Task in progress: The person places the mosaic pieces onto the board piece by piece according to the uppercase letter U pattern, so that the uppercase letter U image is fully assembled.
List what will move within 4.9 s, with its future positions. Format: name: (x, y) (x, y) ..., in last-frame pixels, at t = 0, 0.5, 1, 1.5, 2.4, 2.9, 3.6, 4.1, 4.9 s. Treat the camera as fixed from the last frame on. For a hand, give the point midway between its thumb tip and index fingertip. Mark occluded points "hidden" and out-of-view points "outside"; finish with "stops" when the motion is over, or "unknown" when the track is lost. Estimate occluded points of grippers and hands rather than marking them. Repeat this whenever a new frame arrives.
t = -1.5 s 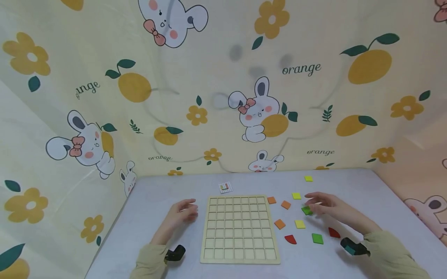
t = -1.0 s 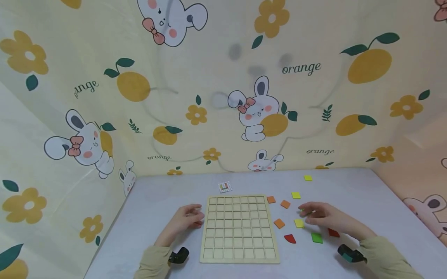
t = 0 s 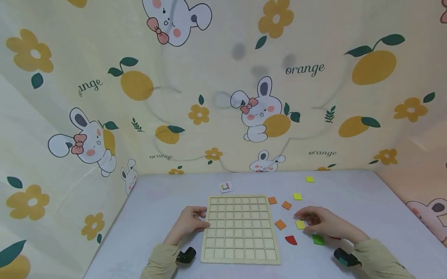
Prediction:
pale yellow square tile: (300, 225) (300, 225) (301, 224) (294, 213) (242, 197) (225, 205) (223, 208) stops
right hand: (302, 222) (302, 224) (302, 224) (296, 213) (244, 198) (228, 204) (227, 207) (227, 207) (248, 193)

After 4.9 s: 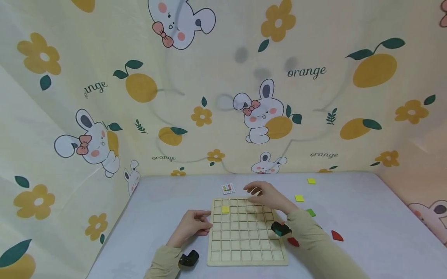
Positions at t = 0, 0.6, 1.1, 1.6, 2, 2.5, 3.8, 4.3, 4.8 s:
yellow square tile: (300, 198) (300, 198) (300, 198) (300, 198) (299, 198) (300, 197) (238, 204) (228, 214) (225, 218)
right hand: (250, 194) (290, 190) (301, 197) (303, 198) (303, 198) (303, 197) (242, 202) (231, 213) (229, 216)

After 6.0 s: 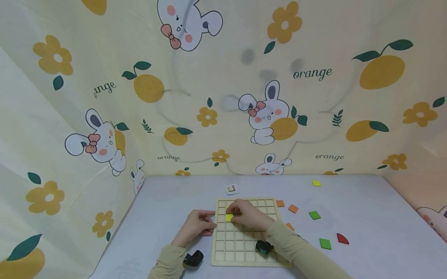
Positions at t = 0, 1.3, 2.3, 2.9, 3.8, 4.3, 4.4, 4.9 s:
yellow square tile: (316, 183) (316, 183) (317, 183) (313, 188) (302, 188) (268, 199) (262, 203) (240, 223)
right hand: (233, 214) (309, 182) (319, 185) (316, 189) (306, 188) (272, 199) (265, 203) (242, 223)

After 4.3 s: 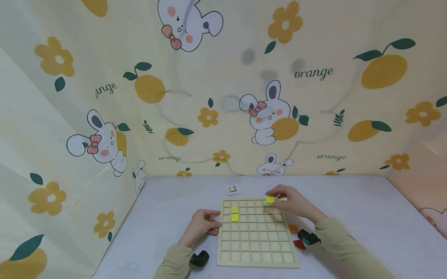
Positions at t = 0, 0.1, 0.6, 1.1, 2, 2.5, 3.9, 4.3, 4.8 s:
yellow square tile: (270, 199) (263, 203) (241, 224) (236, 226) stops
red quarter-circle tile: (299, 244) (299, 244) (299, 244) (299, 244) (299, 244) (299, 244) (299, 244) (299, 243) (291, 232)
right hand: (273, 199) (266, 203) (244, 223) (239, 225) (237, 224) (252, 216) (304, 243) (304, 243) (296, 233)

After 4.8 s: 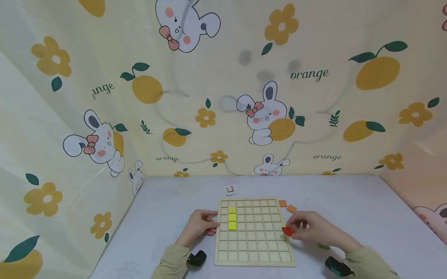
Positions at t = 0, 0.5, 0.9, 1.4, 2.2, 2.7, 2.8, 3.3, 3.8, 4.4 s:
red quarter-circle tile: (288, 231) (255, 229) (237, 234) (233, 233) stops
right hand: (292, 232) (260, 229) (243, 236) (237, 234) (238, 233) (238, 234) (238, 233) (251, 227) (295, 221) (324, 237)

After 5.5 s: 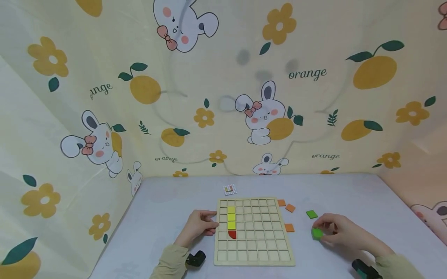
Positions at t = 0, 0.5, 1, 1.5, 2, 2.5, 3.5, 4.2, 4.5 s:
green square tile: (317, 233) (287, 221) (258, 222) (243, 232) stops
right hand: (319, 232) (290, 220) (260, 222) (246, 231) (245, 233) (244, 233) (284, 206) (315, 209) (315, 213)

